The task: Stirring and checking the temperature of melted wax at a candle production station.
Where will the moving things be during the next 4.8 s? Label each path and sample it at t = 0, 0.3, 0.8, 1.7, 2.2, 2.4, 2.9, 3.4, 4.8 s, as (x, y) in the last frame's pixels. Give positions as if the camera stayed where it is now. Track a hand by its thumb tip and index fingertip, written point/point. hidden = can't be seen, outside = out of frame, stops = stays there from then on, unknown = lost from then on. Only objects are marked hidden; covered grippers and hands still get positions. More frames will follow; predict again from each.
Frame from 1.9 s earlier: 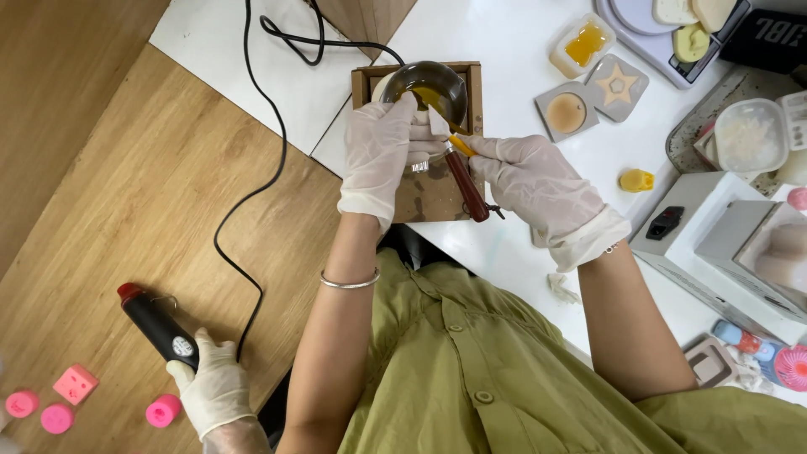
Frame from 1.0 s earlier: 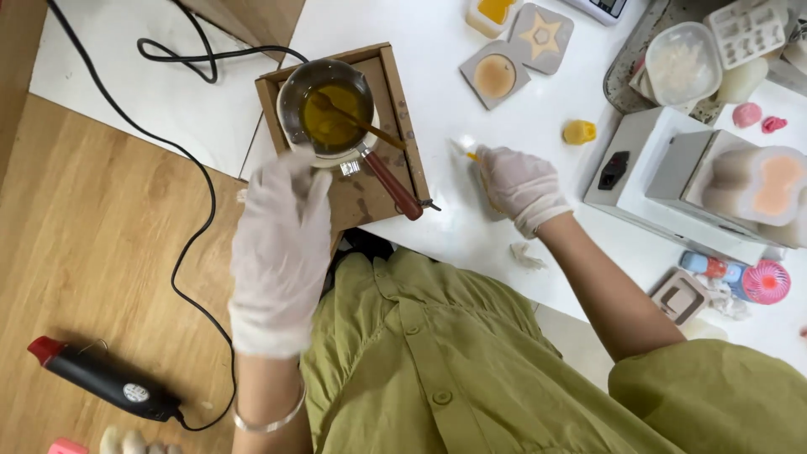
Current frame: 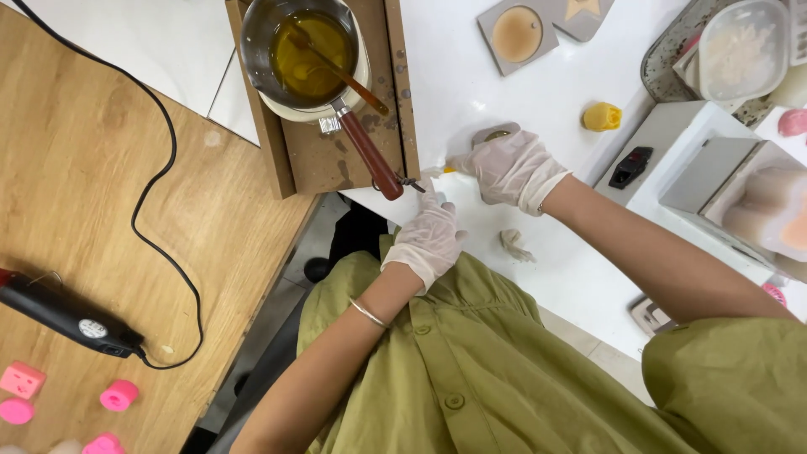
small yellow-handled scraper: (445, 170) (483, 180) (338, 88) (461, 53) (428, 42) (422, 57) (429, 61) (435, 76) (426, 227)
left hand: (463, 234)/(438, 213) (469, 242)/(455, 238) (354, 189)/(327, 157) (457, 226)/(442, 203) (404, 190)/(407, 168) (388, 181)/(397, 162) (407, 194)/(409, 176) (392, 179)/(407, 165) (394, 268)/(393, 227)
right hand: (493, 177)/(454, 157) (511, 186)/(492, 174) (399, 107)/(361, 63) (499, 46)/(483, 37) (437, 31)/(450, 35) (461, 39)/(441, 40) (471, 43)/(448, 44) (473, 57)/(445, 56) (447, 240)/(440, 223)

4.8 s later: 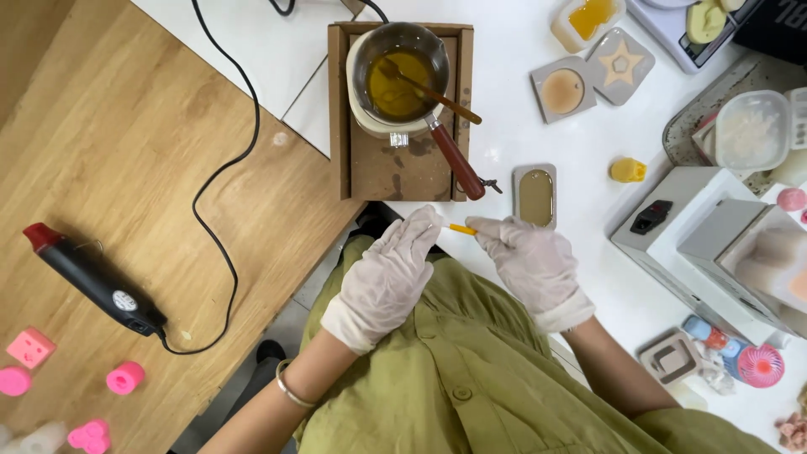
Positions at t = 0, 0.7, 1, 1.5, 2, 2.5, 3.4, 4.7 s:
steel saucepan with wooden handle: (401, 76) (401, 76) (401, 76) (401, 76) (401, 76) (401, 76) (476, 88) (269, 62)
small yellow-handled scraper: (460, 230) (458, 125) (464, 120) (471, 140) (568, 161) (520, 170) (517, 211) (517, 211)
long golden stirring spoon: (431, 95) (431, 95) (431, 95) (431, 95) (431, 95) (431, 95) (431, 95) (310, 129)
left hand: (425, 263)/(432, 223) (380, 77)/(417, 62) (363, 108)/(399, 76) (450, 88)/(437, 37) (503, 125)/(416, 40) (448, 169)/(420, 90) (511, 207)/(502, 188) (308, 235)/(326, 258)
right hand: (477, 245)/(471, 230) (497, 174)/(500, 121) (510, 170)/(508, 128) (499, 209)/(505, 161) (570, 215)/(576, 177) (527, 188)/(527, 187) (585, 143)/(561, 151) (431, 149)/(429, 155)

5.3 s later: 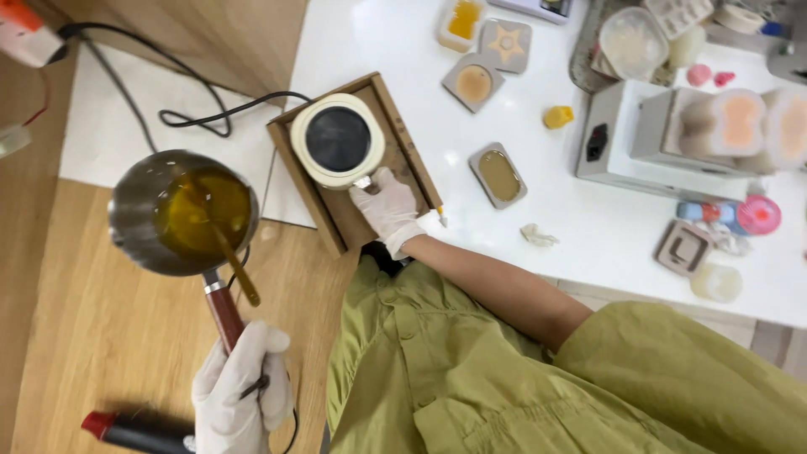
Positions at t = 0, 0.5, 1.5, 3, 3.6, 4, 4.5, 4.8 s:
steel saucepan with wooden handle: (184, 214) (289, 159) (519, 180) (601, 173) (627, 172) (649, 185) (584, 165) (526, 176)
long golden stirring spoon: (227, 250) (324, 212) (500, 228) (631, 191) (654, 197) (665, 213) (594, 203) (524, 212)
crumpled stained tissue: (538, 236) (551, 236) hidden (623, 248) (632, 265) stops
crumpled white tissue: hidden hidden hidden hidden (784, 239) (704, 200) (671, 180) (571, 128)
left hand: (259, 330)/(280, 345) (315, 278)/(336, 277) (521, 287)/(542, 319) (622, 268)/(627, 307) (648, 277)/(649, 318) (653, 292)/(654, 334) (603, 277)/(609, 316) (544, 282)/(555, 322)
right hand: (352, 187)/(367, 184) (550, 232)/(561, 215) (604, 239)/(597, 170) (666, 249)/(675, 236) (798, 248)/(791, 242) (718, 207)/(712, 196) (654, 217)/(658, 188) (610, 135)/(586, 121)

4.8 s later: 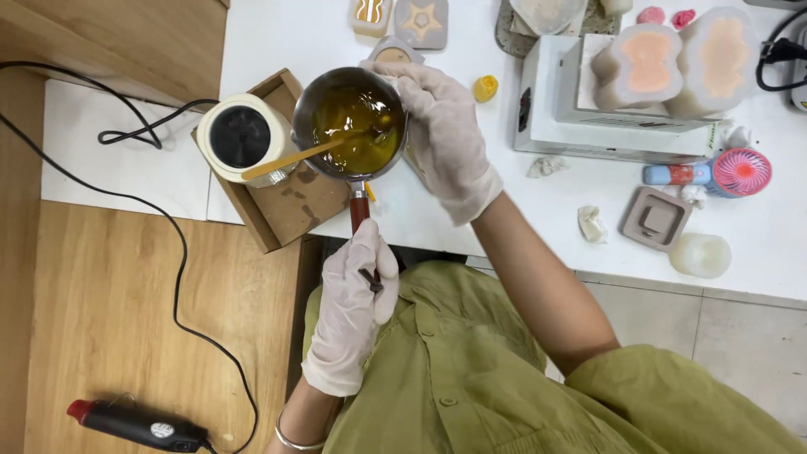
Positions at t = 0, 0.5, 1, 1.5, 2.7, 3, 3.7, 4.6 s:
steel saucepan with wooden handle: (349, 125) (284, 182) (226, 193) (132, 235) (106, 219) (110, 222) (148, 193) (126, 213)
long golden stirring spoon: (303, 154) (238, 182) (182, 203) (93, 251) (67, 236) (72, 239) (103, 204) (90, 238)
crumpled white tissue: (376, 68) (246, 200) (307, 196) (210, 106) (226, 137) (180, 74) (433, 168) (512, 244)
left hand: (362, 227)/(385, 268) (287, 277)/(301, 315) (239, 278)/(252, 310) (157, 310)/(177, 336) (129, 292)/(146, 321) (133, 294)/(146, 325) (175, 279)/(197, 307) (194, 281)/(217, 304)
right hand: (418, 70)/(393, 59) (273, 160)/(234, 176) (288, 179)/(280, 179) (206, 115)/(194, 111) (228, 136)/(226, 133) (174, 60)/(169, 58) (438, 172)/(434, 159) (510, 259)/(504, 251)

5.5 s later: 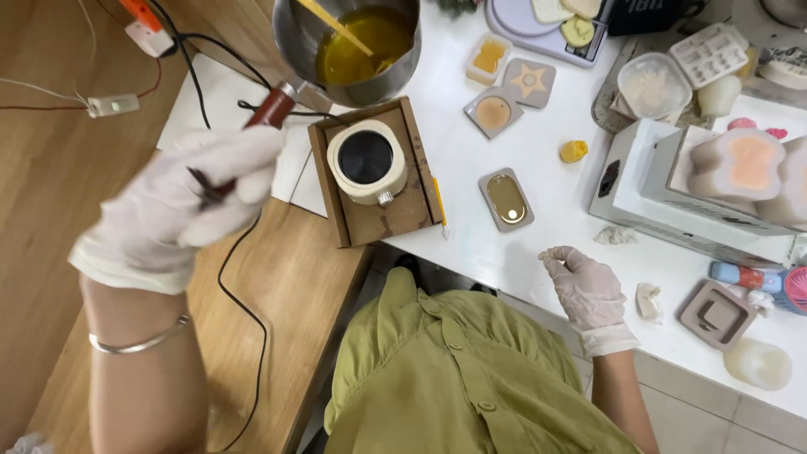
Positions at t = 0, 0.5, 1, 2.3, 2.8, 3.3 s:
steel saucepan with wooden handle: (347, 44) outside hidden (356, 117) (359, 122) (361, 125)
long golden stirring spoon: (338, 28) hidden hidden (353, 98) (376, 119) (386, 123)
crumpled white tissue: (550, 260) (559, 256) (558, 214) (468, 179) hidden hidden
right hand: (545, 258)/(552, 257) (550, 259)/(555, 257) (552, 215)/(555, 214) (365, 49)/(361, 75) (407, 91)/(400, 113) (416, 97)/(406, 116)

